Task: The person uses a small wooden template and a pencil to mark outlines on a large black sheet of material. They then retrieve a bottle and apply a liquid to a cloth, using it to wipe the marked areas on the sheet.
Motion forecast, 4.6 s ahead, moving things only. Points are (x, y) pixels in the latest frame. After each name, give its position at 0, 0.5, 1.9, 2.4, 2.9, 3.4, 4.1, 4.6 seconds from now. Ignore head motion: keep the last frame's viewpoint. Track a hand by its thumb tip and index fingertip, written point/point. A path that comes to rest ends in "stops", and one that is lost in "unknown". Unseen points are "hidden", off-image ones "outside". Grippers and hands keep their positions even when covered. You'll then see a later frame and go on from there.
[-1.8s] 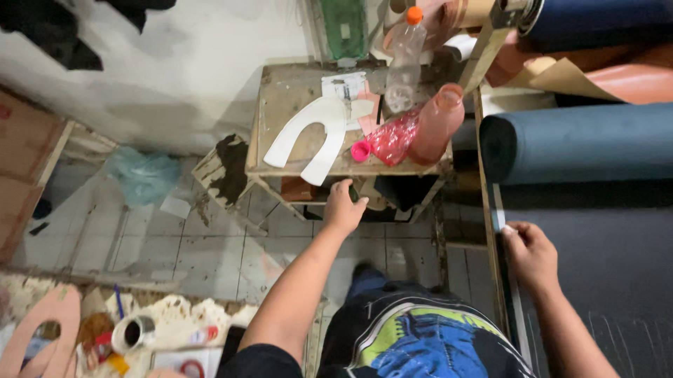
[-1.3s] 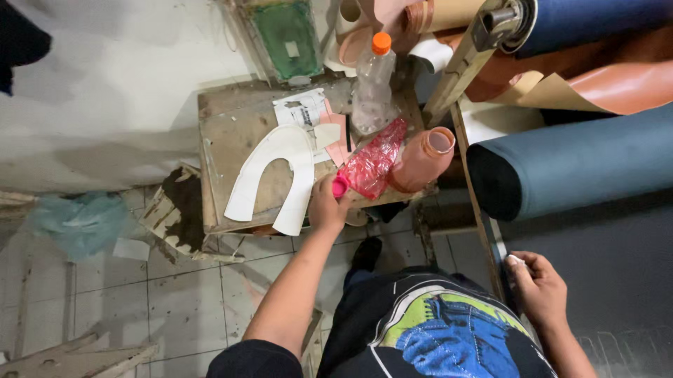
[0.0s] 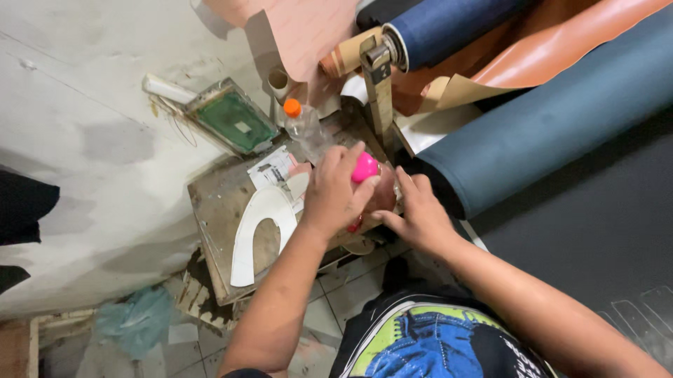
small white cloth: hidden hidden hidden hidden (421, 291) outside outside outside
left hand: (375, 181)/(361, 144) (370, 189)/(386, 160) (395, 171)/(359, 157) (378, 231)/(337, 188) outside outside outside outside
right hand: (379, 217)/(399, 168) (368, 196)/(373, 158) (369, 189)/(360, 148) (363, 204)/(363, 145) (409, 287)/(403, 279) outside outside outside

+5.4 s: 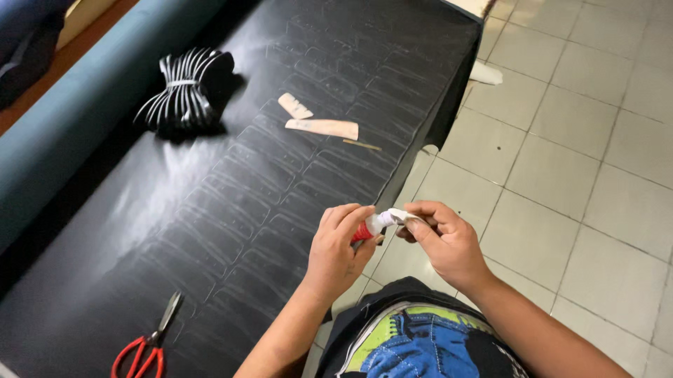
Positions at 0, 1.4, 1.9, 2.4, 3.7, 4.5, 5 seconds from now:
small red-labelled bottle with white cap: (368, 227) (339, 56) (319, 55) (318, 55) (311, 97) (304, 132) (306, 130)
small white cloth: (405, 216) (344, 67) (327, 68) (328, 70) (312, 66) (267, 51) (285, 72)
left hand: (379, 239)/(371, 207) (348, 50)/(332, 27) (330, 44)/(311, 30) (328, 44)/(309, 31) (321, 82)/(304, 80) (309, 116)/(288, 117) (310, 113)/(289, 117)
right hand: (415, 223)/(407, 208) (350, 63)/(337, 72) (332, 64)/(322, 74) (331, 65)/(322, 76) (316, 61)/(311, 67) (274, 54)/(271, 53) (290, 64)/(283, 64)

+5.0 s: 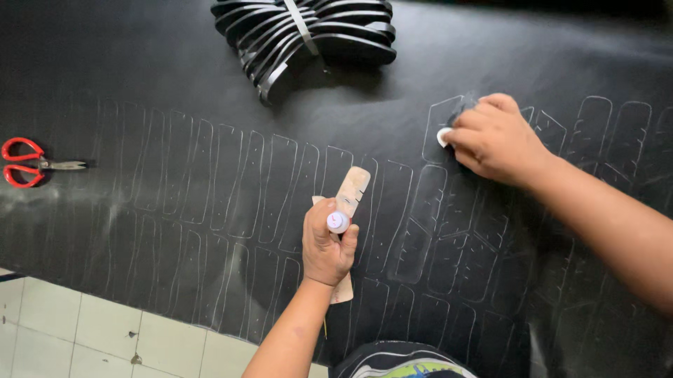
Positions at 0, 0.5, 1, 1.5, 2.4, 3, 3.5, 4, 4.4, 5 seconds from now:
small white cloth: (444, 136) (448, 97) (447, 85) (435, 123) (432, 157) (440, 154) (459, 152) (471, 115) (456, 151) (439, 129)
right hand: (465, 138)/(457, 129) (461, 104)/(455, 100) (449, 107)/(441, 103) (448, 141)/(437, 138) (449, 163)/(433, 161) (450, 160)/(435, 160) (472, 159)/(457, 158) (474, 135)/(457, 134) (467, 158)/(452, 153) (455, 131)/(442, 128)

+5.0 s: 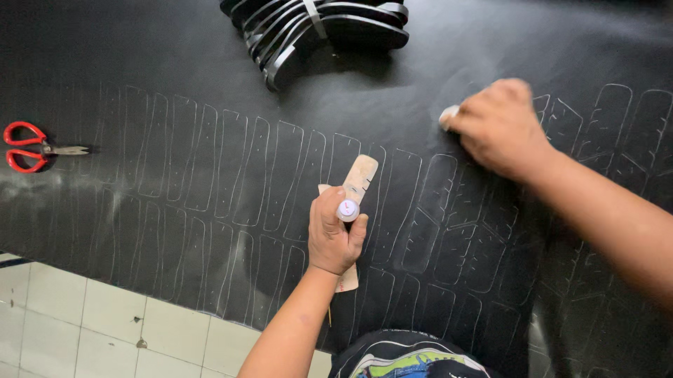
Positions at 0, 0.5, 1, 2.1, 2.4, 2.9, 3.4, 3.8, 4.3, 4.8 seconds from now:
small red-labelled bottle with white cap: (347, 210) (347, 210) (347, 211) (348, 211) (347, 210) (342, 199) (417, 228) (425, 233) (439, 223) (384, 205)
small white cloth: (449, 117) (445, 135) (456, 146) (492, 98) (499, 92) (563, 44) (458, 213) (453, 227) (460, 221) (538, 113)
left hand: (366, 216)/(343, 193) (365, 215)/(342, 192) (366, 216)/(342, 192) (366, 215)/(342, 191) (365, 215)/(341, 191) (360, 207)/(342, 181) (413, 241)/(421, 212) (420, 246)/(443, 226) (428, 239)/(453, 221) (399, 215)/(384, 186)
right hand: (465, 119)/(452, 115) (460, 138)/(447, 137) (467, 153)/(453, 154) (495, 123)/(479, 122) (496, 109)/(481, 105) (554, 59)/(549, 51) (460, 219)/(449, 206) (450, 234)/(438, 220) (458, 227)/(443, 213) (532, 115)/(532, 107)

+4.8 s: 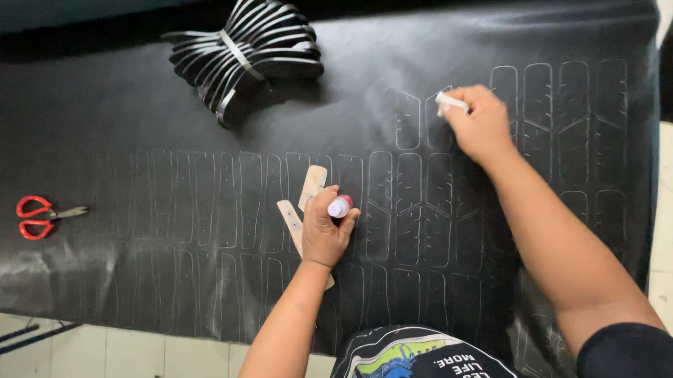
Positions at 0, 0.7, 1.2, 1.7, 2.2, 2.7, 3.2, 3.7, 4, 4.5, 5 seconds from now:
small white cloth: (450, 103) (424, 113) (409, 110) (394, 118) (393, 141) (390, 137) (403, 141) (402, 148) (411, 151) (426, 109) (425, 129)
right hand: (445, 106)/(445, 100) (440, 118)/(432, 113) (423, 115)/(410, 107) (410, 119)/(398, 115) (406, 144)/(393, 140) (404, 141)/(392, 139) (412, 147)/(399, 146) (410, 154)/(401, 150) (420, 158)/(412, 153) (425, 118)/(420, 114) (430, 139)/(421, 134)

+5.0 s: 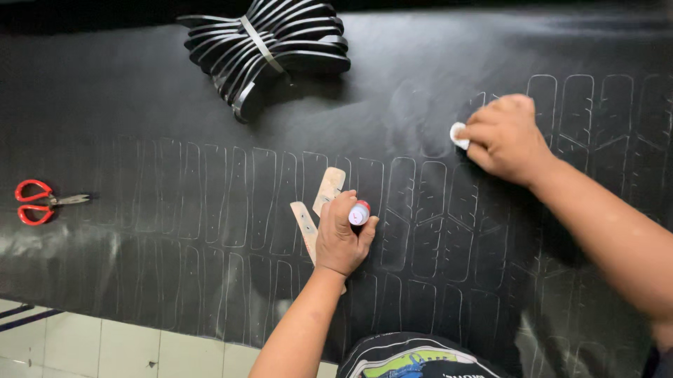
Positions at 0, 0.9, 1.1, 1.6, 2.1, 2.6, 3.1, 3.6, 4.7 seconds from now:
small red-labelled bottle with white cap: (359, 213) (394, 207) (412, 213) (420, 211) (355, 208) (361, 217) stops
small white cloth: (459, 134) (466, 184) (447, 204) (440, 207) (487, 128) (473, 139) (483, 103) (454, 116) (460, 155)
left hand: (375, 221)/(354, 197) (399, 219)/(392, 192) (406, 227)/(413, 196) (414, 220)/(433, 201) (373, 213)/(354, 195) (376, 224)/(358, 201) stops
right hand: (462, 146)/(454, 140) (469, 187)/(460, 176) (447, 210)/(439, 198) (443, 214)/(434, 202) (493, 133)/(486, 122) (483, 142)/(472, 140) (485, 112)/(476, 112) (464, 113)/(456, 111) (465, 163)/(459, 161)

